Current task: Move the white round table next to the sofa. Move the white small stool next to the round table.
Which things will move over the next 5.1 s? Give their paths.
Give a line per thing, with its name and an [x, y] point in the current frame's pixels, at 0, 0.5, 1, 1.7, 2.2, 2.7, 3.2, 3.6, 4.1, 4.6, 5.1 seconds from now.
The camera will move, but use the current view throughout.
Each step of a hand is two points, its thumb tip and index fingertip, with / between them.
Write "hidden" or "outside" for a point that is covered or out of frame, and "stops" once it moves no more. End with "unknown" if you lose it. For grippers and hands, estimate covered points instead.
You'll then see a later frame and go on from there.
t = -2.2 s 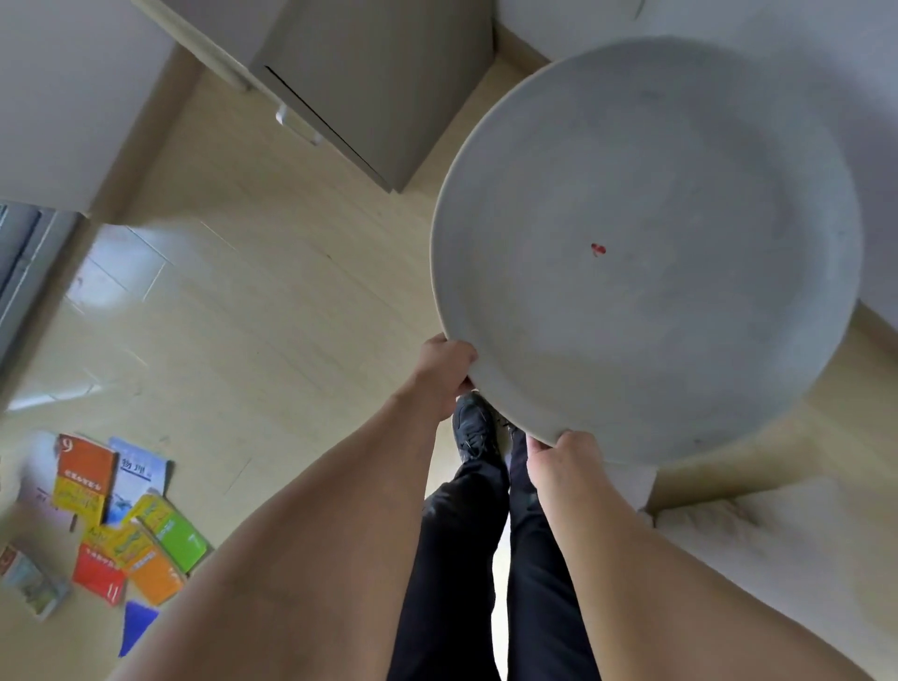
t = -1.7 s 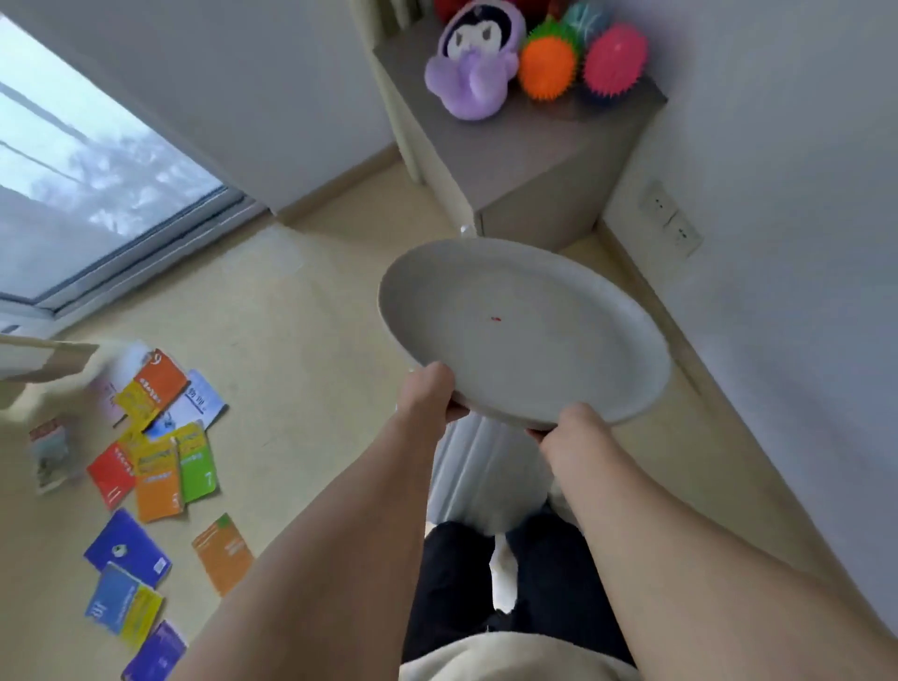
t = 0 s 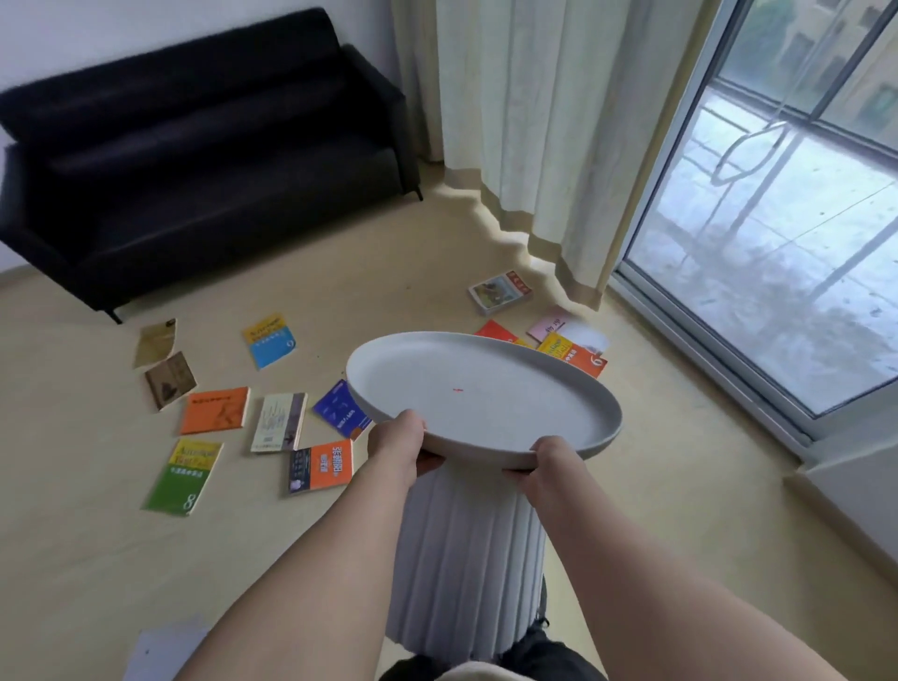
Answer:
white round table: [477, 442] [463, 329] [471, 199] [422, 124] [366, 119] [410, 107] [447, 144] [453, 158] stops
left hand: [425, 432]/[419, 421] [411, 304]/[412, 300] [416, 172]/[421, 172] [372, 94]/[373, 94] [315, 88]/[318, 86] [372, 73]/[377, 74] [408, 137]/[412, 140] [410, 158]/[414, 157] [416, 146]/[415, 155] [401, 68]/[403, 76] [401, 59]/[409, 67]
right hand: [526, 457]/[539, 456] [507, 317]/[514, 316] [506, 194]/[510, 195] [440, 106]/[444, 104] [361, 87]/[362, 81] [412, 84]/[413, 78] [439, 147]/[443, 150] [441, 168]/[443, 174] [448, 150]/[451, 164] [416, 69]/[428, 76] [401, 67]/[417, 76]

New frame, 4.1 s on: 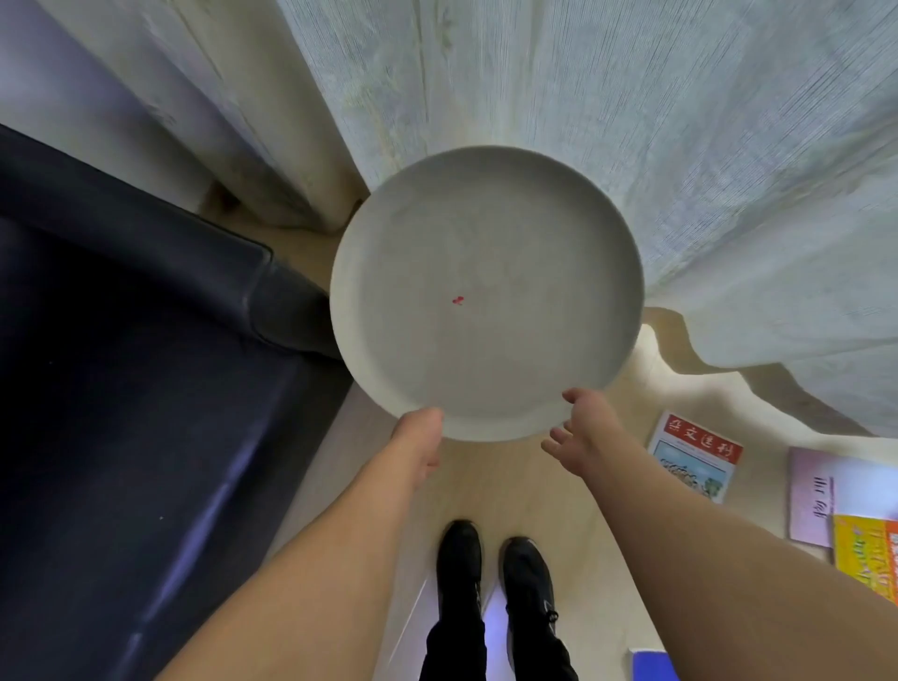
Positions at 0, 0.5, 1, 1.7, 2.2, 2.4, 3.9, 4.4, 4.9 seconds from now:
left hand: [439, 419]/[438, 422] [466, 604]/[440, 528] outside unknown
right hand: [559, 398]/[564, 404] outside/[771, 616] unknown

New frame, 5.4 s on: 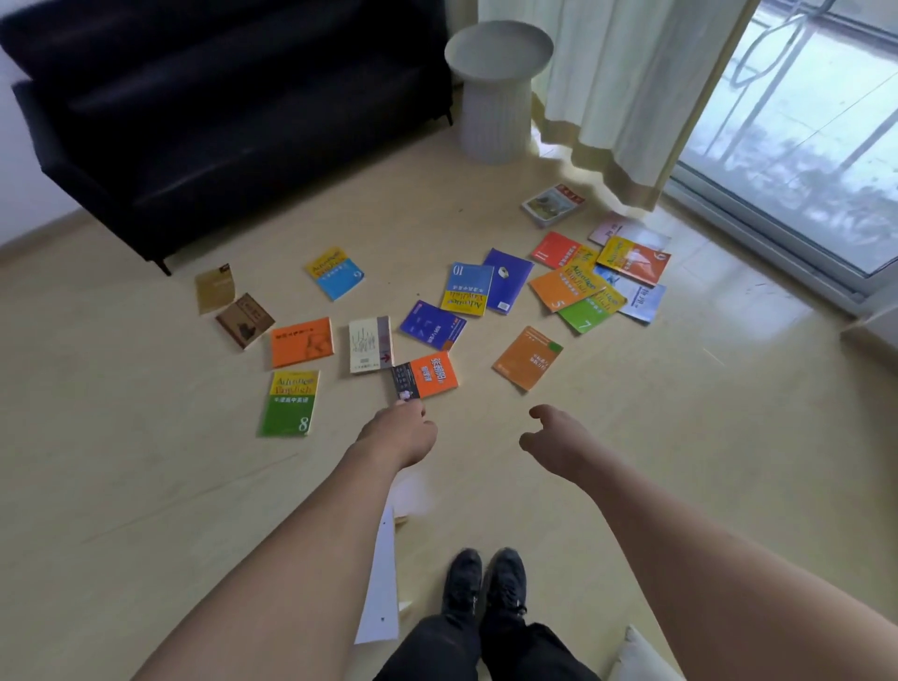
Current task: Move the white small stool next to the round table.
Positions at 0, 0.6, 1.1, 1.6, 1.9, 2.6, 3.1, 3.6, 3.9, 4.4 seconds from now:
small white stool: [379, 576] [379, 576] [379, 576] [379, 576] [379, 576] [367, 588] [399, 491] [390, 414] [404, 332] [439, 161]
left hand: [421, 420]/[417, 411] [346, 483]/[351, 463] [292, 517]/[303, 495] [301, 501]/[312, 482] [333, 508]/[338, 494] [374, 532]/[359, 535] [351, 469]/[348, 480] [309, 386]/[312, 389] [336, 298]/[336, 308] [382, 131]/[382, 139]
right hand: [528, 434]/[535, 407] [451, 520]/[471, 484] [393, 568]/[419, 526] [389, 559]/[413, 527] [383, 550]/[403, 530] [389, 558]/[402, 550] [426, 510]/[453, 515] [451, 390]/[485, 414] [468, 308]/[486, 327] [502, 143]/[503, 159]

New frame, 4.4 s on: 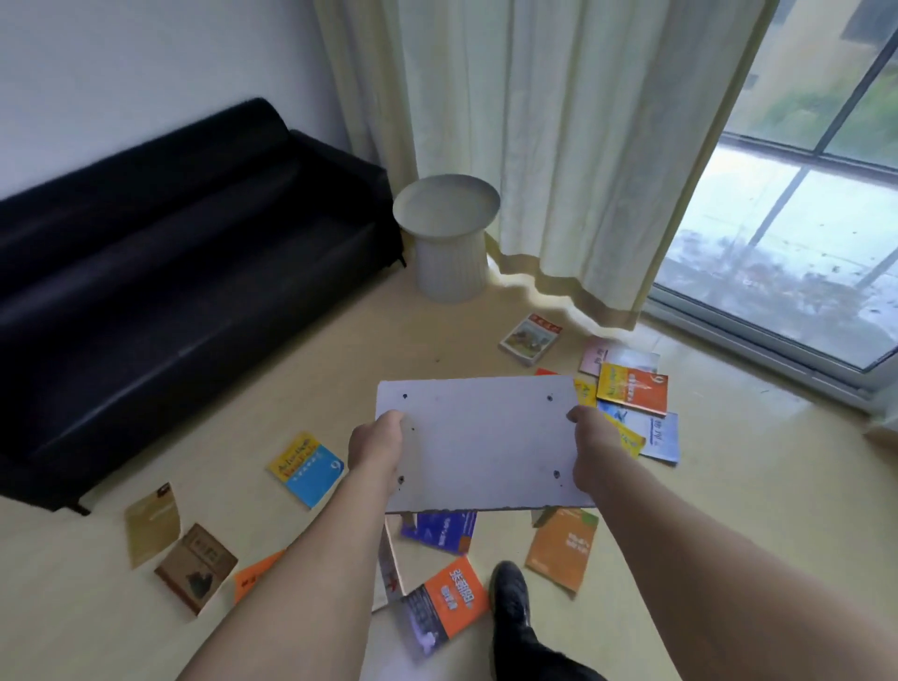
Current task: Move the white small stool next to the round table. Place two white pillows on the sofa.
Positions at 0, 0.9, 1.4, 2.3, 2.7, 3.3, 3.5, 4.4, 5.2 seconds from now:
small white stool: [481, 442] [408, 211] [431, 192] [457, 286] stops
left hand: [399, 420]/[401, 432] [359, 191]/[361, 202] [393, 176]/[394, 189] [434, 275]/[434, 282] [438, 248]/[438, 259] [427, 167]/[426, 178] [422, 183]/[422, 192] [448, 240]/[454, 248] [607, 310]/[603, 313]
right hand: [563, 412]/[563, 422] [452, 182]/[452, 189] [466, 162]/[468, 170] [476, 267]/[482, 273] [471, 248]/[475, 254] [471, 179]/[475, 190] [466, 189]/[473, 196] [475, 237]/[491, 244] [662, 345]/[671, 350]

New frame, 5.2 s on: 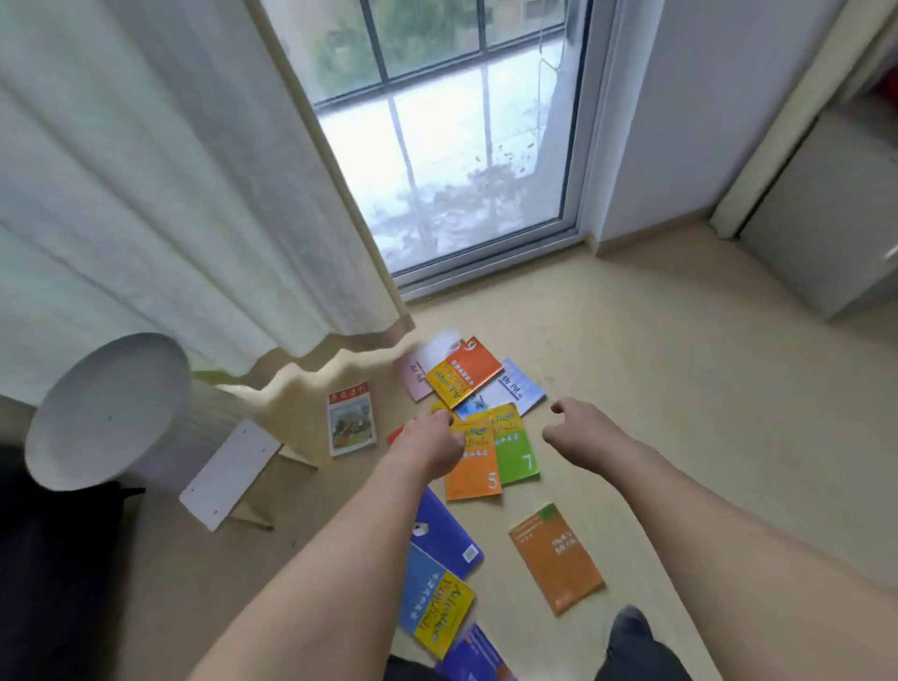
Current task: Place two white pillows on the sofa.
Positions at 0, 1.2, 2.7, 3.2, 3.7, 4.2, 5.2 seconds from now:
left hand: [456, 430]/[450, 426] outside outside outside outside outside outside
right hand: [552, 429]/[552, 410] outside outside outside outside outside outside

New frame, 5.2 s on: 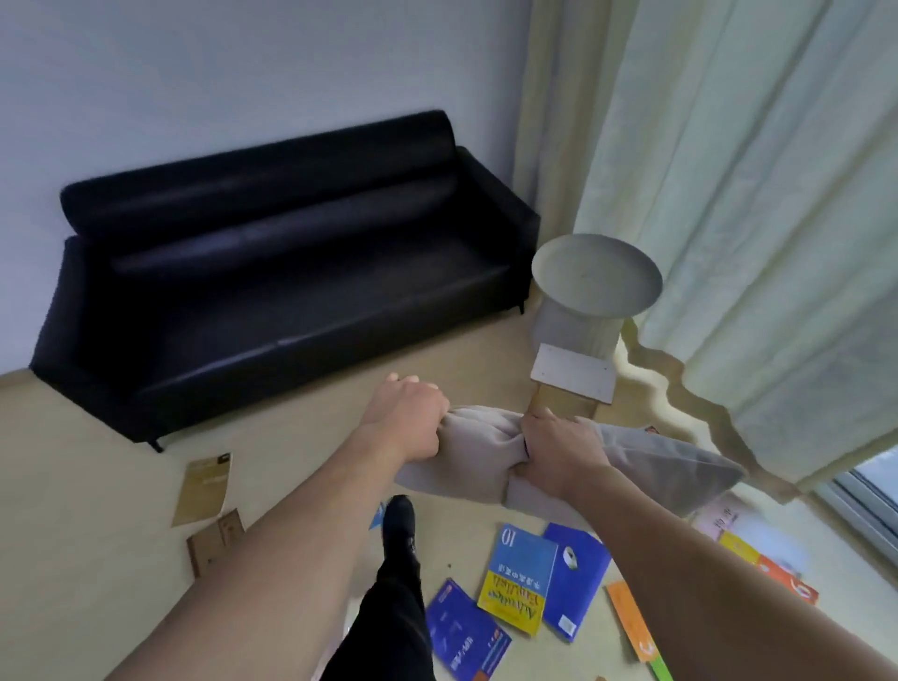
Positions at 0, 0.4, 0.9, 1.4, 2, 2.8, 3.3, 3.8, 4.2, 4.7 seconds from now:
white pillow: [561, 466] [450, 250] [434, 157] [436, 97] [431, 109] [431, 111] [424, 227] stops
left hand: [426, 425]/[434, 425] [383, 252]/[395, 222] [399, 167]/[394, 156] [424, 95]/[418, 90] [427, 123]/[426, 124] [447, 114]/[447, 116] [482, 100]/[481, 98] [518, 143]/[523, 143] [532, 177]/[534, 184] [603, 258]/[618, 262]
right hand: [516, 460]/[523, 437] [438, 264]/[447, 259] [439, 164]/[449, 161] [449, 98]/[465, 95] [444, 112]/[457, 104] [460, 111]/[471, 108] [506, 108]/[519, 107] [533, 157]/[551, 158] [549, 189]/[571, 192] [616, 295]/[643, 308]

